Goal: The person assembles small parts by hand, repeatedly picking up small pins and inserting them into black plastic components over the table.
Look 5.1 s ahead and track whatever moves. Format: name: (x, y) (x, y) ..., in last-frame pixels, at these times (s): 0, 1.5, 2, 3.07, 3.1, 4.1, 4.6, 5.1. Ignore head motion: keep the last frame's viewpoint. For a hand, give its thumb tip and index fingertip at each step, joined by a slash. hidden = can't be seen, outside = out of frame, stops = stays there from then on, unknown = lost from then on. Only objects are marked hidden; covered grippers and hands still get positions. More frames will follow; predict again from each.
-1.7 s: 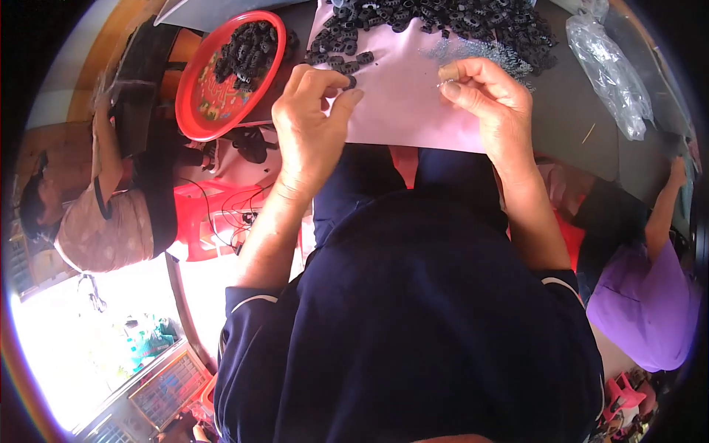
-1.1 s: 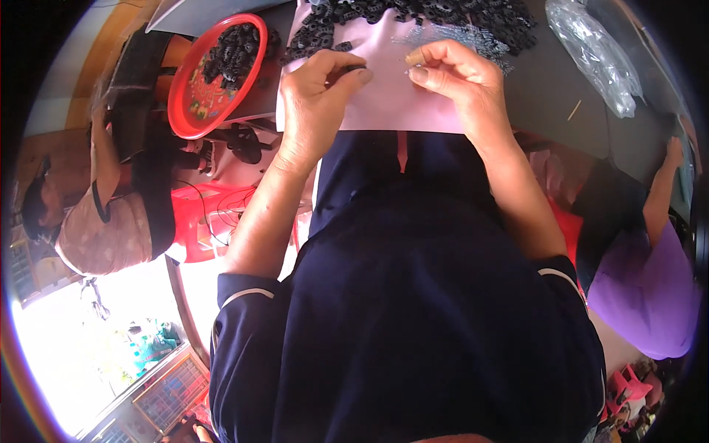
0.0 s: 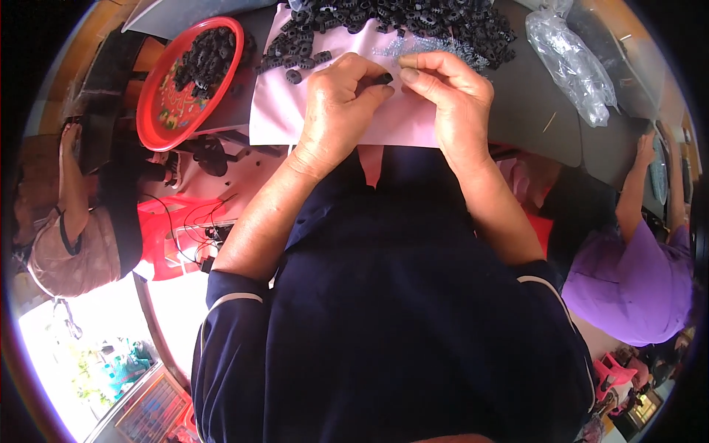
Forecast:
black plastic component: (381, 80) (384, 73) hidden (383, 76) (382, 77) (300, 22) (364, 56) (372, 68)
left hand: (387, 89)/(382, 76) (384, 75)/(383, 70) (385, 81)/(382, 76) (389, 84)/(385, 76) (387, 84)/(382, 76) (285, 25)/(302, 20) (350, 58)/(357, 48) (364, 70)/(368, 62)
right hand: (404, 76)/(403, 65) (398, 77)/(396, 68) (395, 74)/(371, 63) (389, 35)/(386, 31) (388, 35)/(384, 31) (322, 102)/(333, 92) (394, 70)/(386, 65) (387, 60)/(383, 55)

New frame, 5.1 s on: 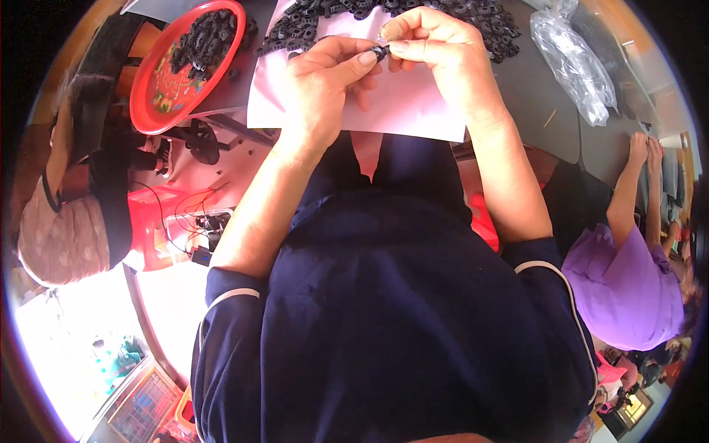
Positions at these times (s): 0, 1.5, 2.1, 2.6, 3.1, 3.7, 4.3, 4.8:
black plastic component: (377, 53) (394, 68) hidden hidden hidden hidden hidden hidden
small black plastic pin: (387, 49) (399, 66) hidden hidden hidden hidden hidden hidden
left hand: (368, 55)/(373, 47) (389, 69)/(383, 65) (391, 73)/(389, 69) (303, 37)/(303, 32) (368, 12)/(385, 6) (351, 22)/(356, 18) (380, 14)/(393, 6) (383, 20)/(382, 13)
right hand: (394, 45)/(390, 39) (411, 62)/(398, 50) (421, 67)/(425, 44) (434, 70)/(442, 55) (435, 80)/(444, 72) (431, 84)/(438, 72) stops

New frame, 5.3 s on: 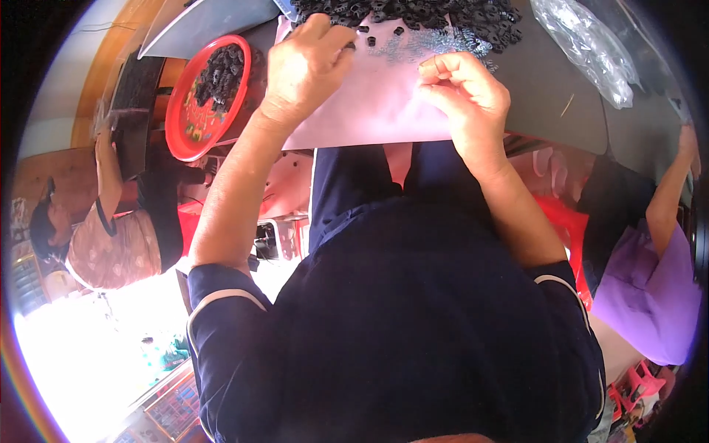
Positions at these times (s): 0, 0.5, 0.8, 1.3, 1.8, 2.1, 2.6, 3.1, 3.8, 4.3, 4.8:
small metal pin: hidden hidden hidden hidden hidden hidden (382, 99) (369, 66) (384, 48) (384, 53) hidden
left hand: (348, 52)/(354, 45) (365, 53)/(360, 50) (370, 53)/(371, 46) (376, 179)/(373, 156) (374, 204)/(373, 197) (372, 174)/(375, 174) (366, 88)/(367, 102) (347, 50)/(337, 44) (370, 60)/(377, 49) (368, 65)/(371, 51) (373, 70)/(377, 61)
right hand: (429, 88)/(429, 77) (428, 83)/(429, 70) (422, 42)/(419, 26) (460, 62)/(460, 51) (466, 103)/(464, 96) (398, 154)/(392, 139) (386, 103)/(387, 93) (377, 71)/(382, 63) (387, 51)/(388, 43) (392, 54)/(391, 52) (386, 81)/(384, 62)

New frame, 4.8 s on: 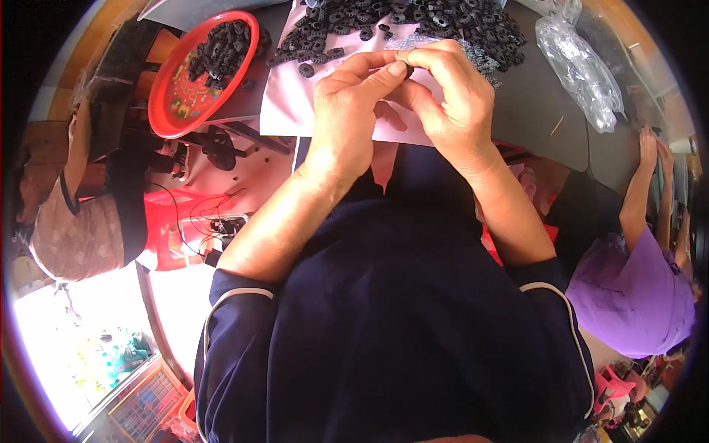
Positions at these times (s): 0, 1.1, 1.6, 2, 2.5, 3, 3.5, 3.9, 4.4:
black plastic component: (407, 70) (379, 70) (341, 40) (334, 10) (368, 36) (383, 57) (385, 65) (395, 66) (396, 70)
small black plastic pin: hidden hidden hidden (340, 79) (367, 65) (395, 53) (390, 62) (402, 63) (403, 66)
left hand: (397, 66)/(399, 59) (381, 74)/(382, 73) (332, 42)/(342, 42) (317, 13)/(336, 11) (354, 38)/(362, 31) (373, 59)/(379, 55) (382, 65)/(386, 62) (393, 69)/(391, 67) (395, 74)/(391, 70)
right hand: (403, 80)/(411, 61) (384, 27)/(389, 25) (381, 22)/(380, 20) (345, 87)/(348, 72) (376, 96)/(372, 86) (405, 49)/(398, 41) (399, 60)/(398, 53) (411, 58)/(403, 48) (419, 60)/(407, 51)

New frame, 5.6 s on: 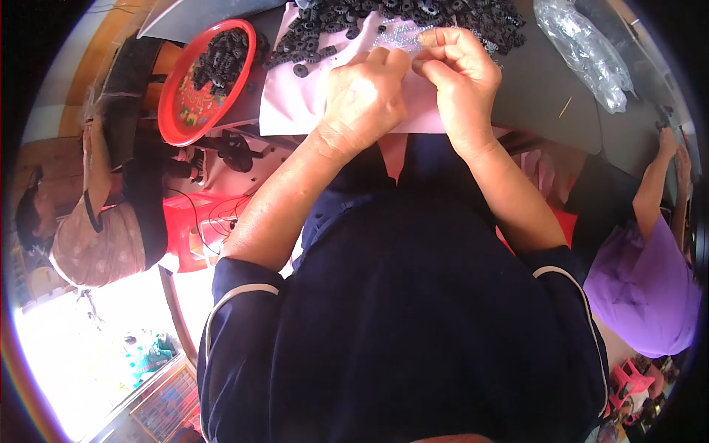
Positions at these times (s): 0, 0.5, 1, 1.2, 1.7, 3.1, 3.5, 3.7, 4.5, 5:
black plastic component: (353, 32) (353, 32) (353, 32) (353, 32) (356, 32) (366, 35) (378, 41) (384, 43) (409, 58) (399, 61)
small metal pin: hidden hidden hidden (400, 52) (398, 57) (415, 43) (416, 44) (418, 43) (416, 45) hidden
left hand: (393, 78)/(393, 74) (296, 38)/(291, 31) (381, 46)/(373, 44) (393, 58)/(392, 63) (346, 35)/(350, 26) (355, 36)/(365, 27) (366, 39)/(371, 31) (367, 40)/(362, 36) (409, 59)/(408, 56) (398, 61)/(399, 59)
right hand: (422, 61)/(424, 44) (423, 43)/(421, 31) (433, 42)/(428, 29) (412, 51)/(408, 41) (400, 62)/(405, 61) (422, 47)/(420, 49) (422, 47)/(422, 49) (423, 46)/(423, 48) (422, 48)/(423, 47) (402, 20)/(405, 17)

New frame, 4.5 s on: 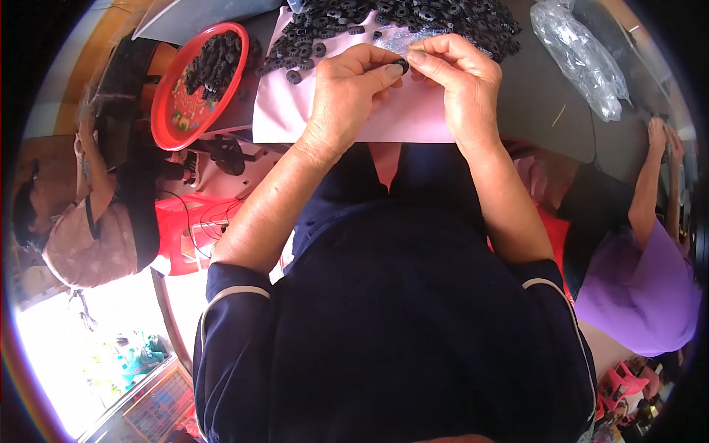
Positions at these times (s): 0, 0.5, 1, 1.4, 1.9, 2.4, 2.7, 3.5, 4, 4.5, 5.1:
black plastic component: (400, 66) (389, 70) (394, 71) (388, 62) (380, 57) (380, 62) (381, 63) (386, 64) (389, 67) stops
small black plastic pin: (378, 34) (378, 34) (379, 38) (380, 42) (381, 48) (381, 56) (383, 55) (389, 57) (393, 61) (392, 65) hidden
left hand: (400, 67)/(399, 64) (389, 69)/(390, 67) (398, 78)/(393, 71) (387, 63)/(388, 61) (375, 58)/(378, 57) (378, 60)/(381, 58) (381, 63)/(380, 56) (386, 67)/(385, 63) (389, 71)/(385, 66) (387, 73)/(386, 72) (387, 73)/(385, 73)
right hand: (413, 56)/(414, 56) (394, 27)/(397, 25) (382, 31)/(382, 29) (386, 20)/(375, 16) (388, 40)/(385, 26) (384, 50)/(384, 39) (385, 49)/(385, 43) (399, 54)/(383, 38) (407, 58)/(388, 43) (410, 58)/(393, 50) (405, 57)/(393, 51)

